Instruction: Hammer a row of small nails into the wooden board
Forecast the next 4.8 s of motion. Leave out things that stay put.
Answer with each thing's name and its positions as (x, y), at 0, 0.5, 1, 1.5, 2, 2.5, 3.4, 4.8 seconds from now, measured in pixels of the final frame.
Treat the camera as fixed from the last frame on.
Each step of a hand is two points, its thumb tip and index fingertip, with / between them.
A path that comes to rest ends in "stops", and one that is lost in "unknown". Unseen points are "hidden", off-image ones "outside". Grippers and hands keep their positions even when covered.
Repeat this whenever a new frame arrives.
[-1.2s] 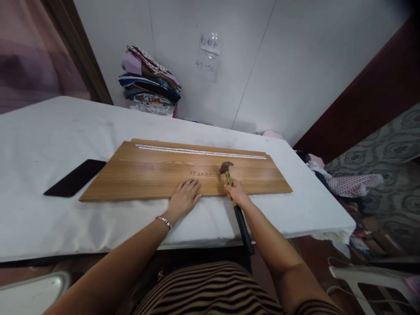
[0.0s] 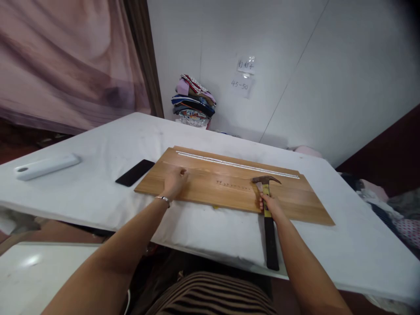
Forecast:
small metal nail: hidden hidden (185, 171) (187, 173) (191, 176) (225, 180) (252, 179) (248, 187)
left hand: (188, 173)/(187, 173) (185, 173)/(185, 174) (187, 171)/(185, 173) (186, 176)/(186, 178) (190, 180)/(192, 180) (220, 180)/(225, 181) (248, 183)/(250, 179) (215, 177)/(213, 169)

